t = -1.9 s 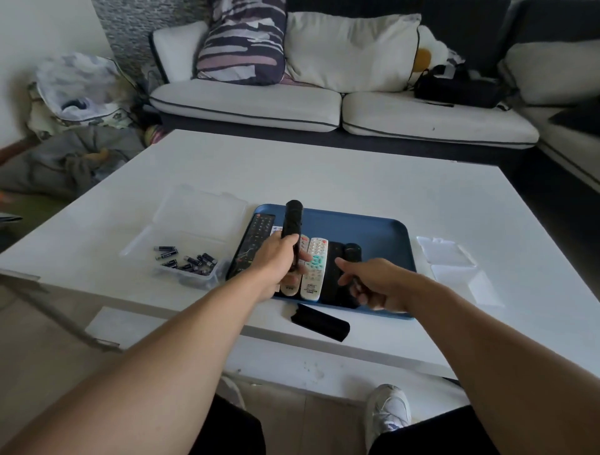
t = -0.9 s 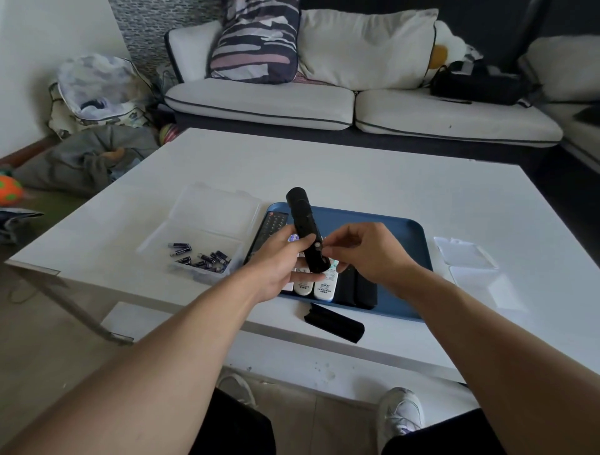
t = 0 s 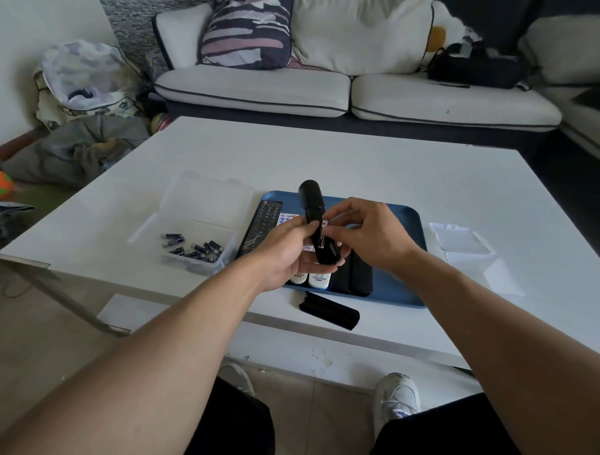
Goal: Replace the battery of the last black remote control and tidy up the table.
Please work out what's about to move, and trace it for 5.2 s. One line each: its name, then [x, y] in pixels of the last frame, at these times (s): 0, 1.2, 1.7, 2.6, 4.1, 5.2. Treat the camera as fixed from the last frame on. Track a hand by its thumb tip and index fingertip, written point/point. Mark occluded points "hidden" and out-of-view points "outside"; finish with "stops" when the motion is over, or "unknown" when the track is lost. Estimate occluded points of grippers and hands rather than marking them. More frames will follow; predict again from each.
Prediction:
slim black remote control: [318, 221] [297, 211] [288, 213] [292, 210] [293, 213] [305, 218]
small dark blue battery: hidden [371, 223] [358, 215] [328, 220] [323, 229] [334, 238]
left hand: [318, 224]/[333, 227] [313, 220]/[304, 215] [310, 222]/[302, 214] [315, 217]/[310, 214] [324, 216]/[308, 218] [331, 229]/[317, 226]
right hand: [326, 230]/[327, 222] [362, 230]/[362, 184] [347, 224]/[343, 215] [333, 223]/[337, 219] [324, 235]/[334, 234] [331, 318]/[349, 299]

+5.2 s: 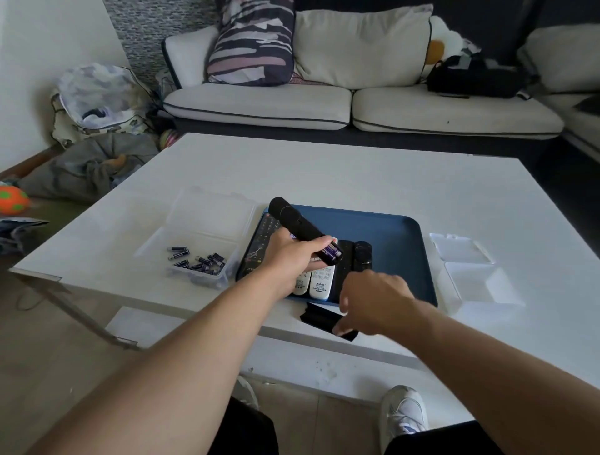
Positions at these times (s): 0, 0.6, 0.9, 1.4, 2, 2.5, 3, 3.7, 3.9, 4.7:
slim black remote control: [305, 230] [281, 227] [300, 228] [306, 227] [320, 235] [410, 249] [384, 270] stops
black battery cover: [327, 321] [323, 282] [332, 247] [327, 244] [339, 249] hidden hidden hidden hidden hidden
small dark blue battery: [329, 253] [305, 242] hidden hidden hidden hidden hidden hidden hidden hidden
small dark blue battery: [333, 250] [308, 237] hidden hidden hidden hidden hidden hidden hidden hidden
left hand: [330, 241]/[317, 238] [271, 208]/[294, 225] [320, 231]/[317, 233] [321, 230]/[317, 223] [330, 234]/[297, 212] [371, 290]/[366, 259] [369, 298]/[364, 265] [427, 285]/[403, 250] [457, 305]/[419, 249] [455, 289]/[464, 256]
right hand: [331, 329]/[349, 309] [335, 291]/[340, 280] [330, 249]/[340, 251] [335, 253]/[330, 259] [347, 254]/[341, 262] [417, 253]/[403, 245] [387, 297]/[380, 286] [504, 253]/[504, 267] [498, 256]/[489, 263] [498, 274]/[497, 273]

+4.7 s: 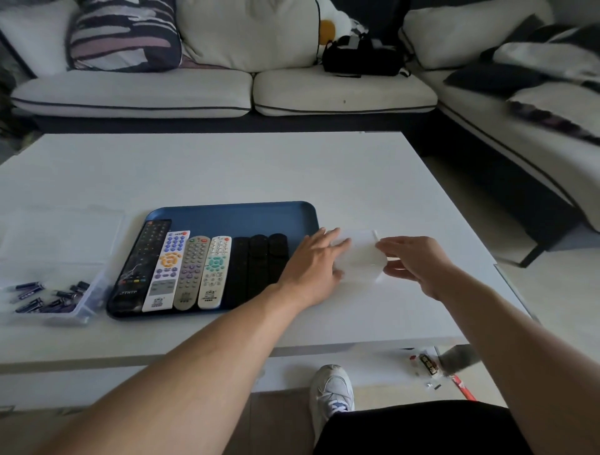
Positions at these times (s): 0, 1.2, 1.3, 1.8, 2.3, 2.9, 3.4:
clear plastic box of batteries: [52, 277] [52, 277] [52, 277] [45, 279] [25, 293] [22, 299] [27, 296]
left hand: [343, 267]/[348, 234] [228, 240]/[197, 209] [172, 243]/[132, 218] [8, 310]/outside outside/[2, 308] [14, 309]/outside [13, 310]/outside
right hand: [378, 245]/[379, 244] [242, 229]/[228, 216] [196, 240]/[192, 225] [106, 247]/[106, 244] [98, 267]/[63, 255] [54, 310]/[57, 293] [59, 314]/[51, 307]

